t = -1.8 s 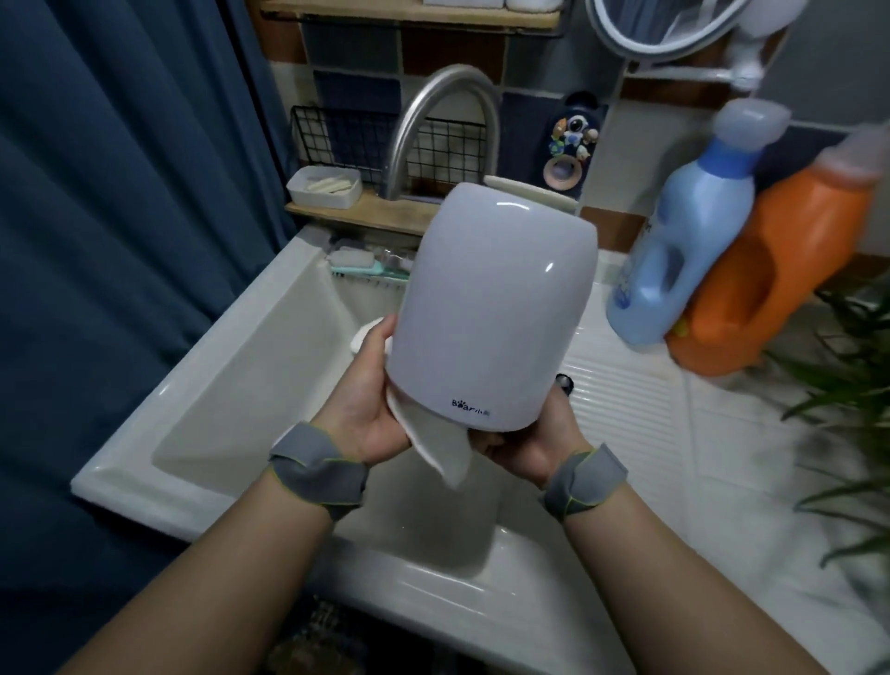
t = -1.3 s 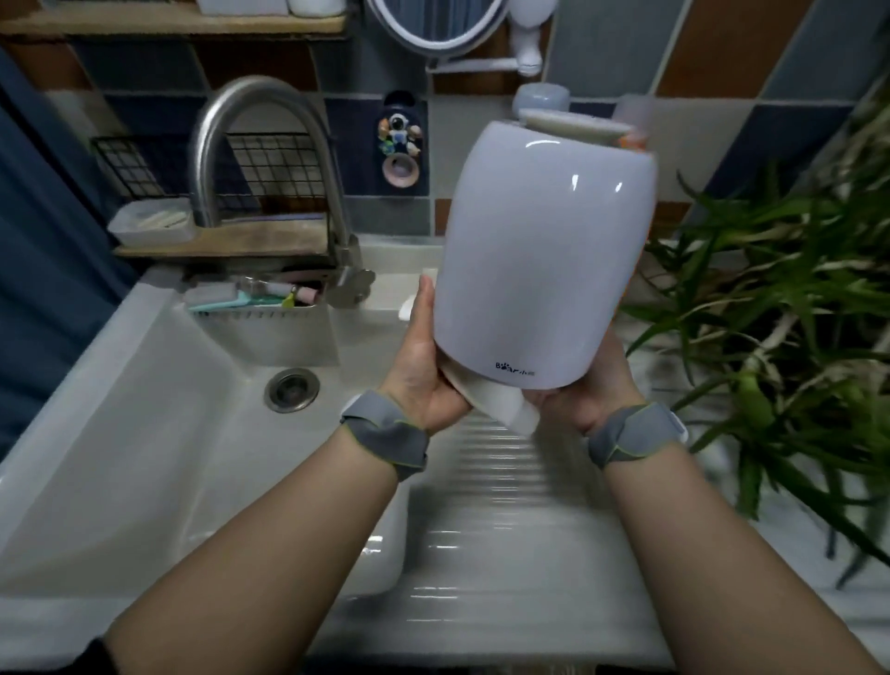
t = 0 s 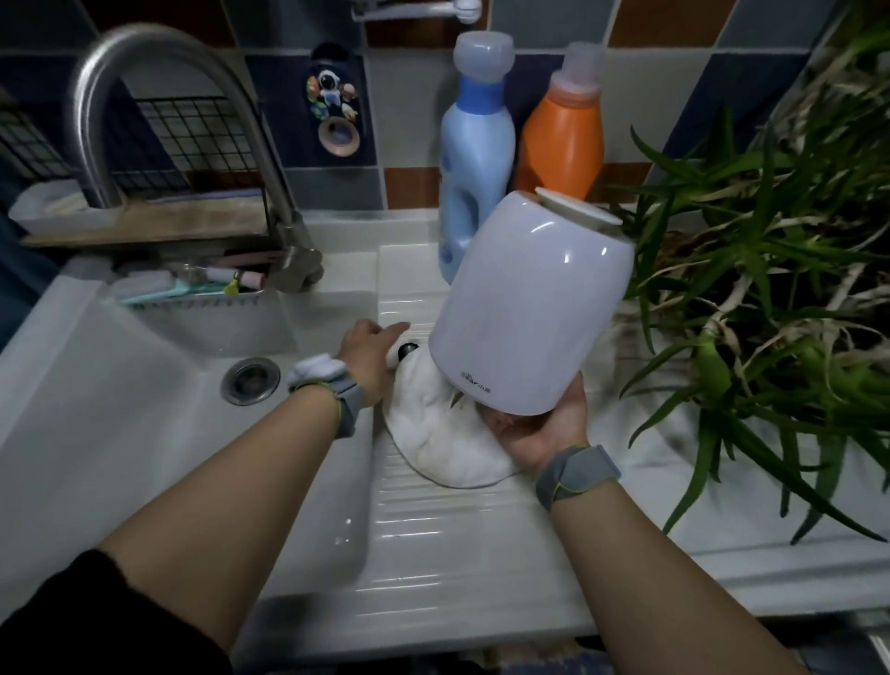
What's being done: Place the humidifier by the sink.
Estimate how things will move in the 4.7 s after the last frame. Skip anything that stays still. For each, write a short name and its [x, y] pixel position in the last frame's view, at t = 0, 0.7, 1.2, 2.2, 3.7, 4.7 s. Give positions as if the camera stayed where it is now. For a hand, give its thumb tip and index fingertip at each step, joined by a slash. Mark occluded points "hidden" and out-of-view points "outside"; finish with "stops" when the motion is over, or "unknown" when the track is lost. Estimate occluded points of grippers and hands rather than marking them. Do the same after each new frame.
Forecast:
white humidifier: [531, 303] [529, 313] [521, 319] [504, 307] [442, 334] [457, 320]
small black cap: [407, 352] hidden hidden [406, 296] hidden [361, 331]
left hand: [392, 371]/[402, 328] [414, 337]/[407, 327] [431, 314]/[410, 323] [410, 308]/[409, 304] [379, 327]/[385, 330] [388, 317]/[389, 331]
right hand: [549, 350]/[516, 344] [548, 359]/[522, 366] [550, 358]/[518, 366] [539, 338]/[501, 327] [532, 345]/[531, 331] [531, 283]/[501, 292]

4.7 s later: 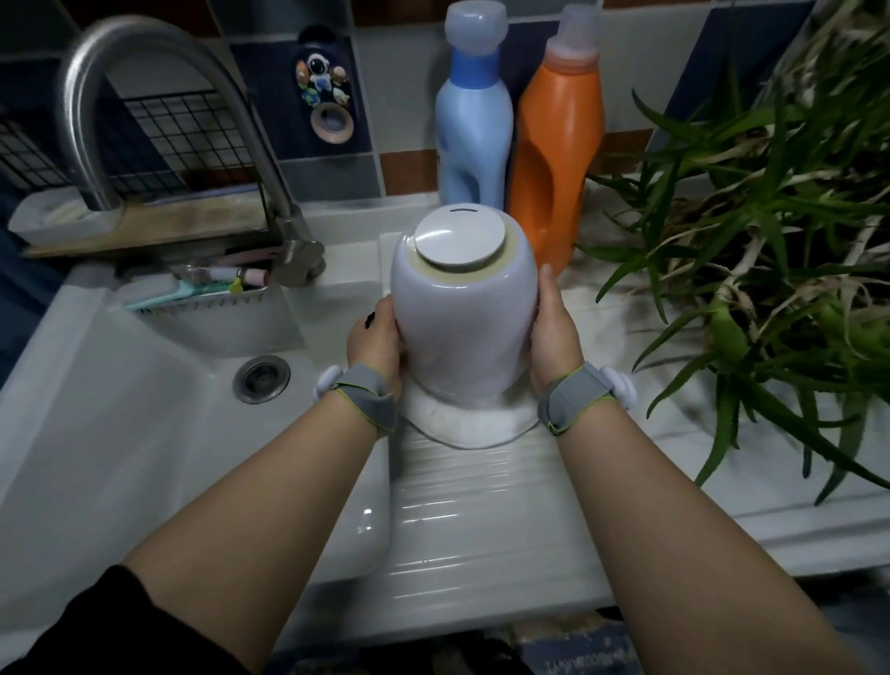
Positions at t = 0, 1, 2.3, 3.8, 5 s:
white humidifier: [464, 303] [463, 289] [452, 289] [419, 313] hidden
small black cap: [370, 320] [371, 292] [360, 276] [240, 98] outside
left hand: [395, 305]/[397, 319] [388, 253]/[404, 288] [387, 238]/[389, 267] [198, 105]/[247, 117] outside
right hand: [539, 260]/[507, 272] [501, 236]/[507, 237] [481, 219]/[510, 211] [232, 102]/[220, 65] outside

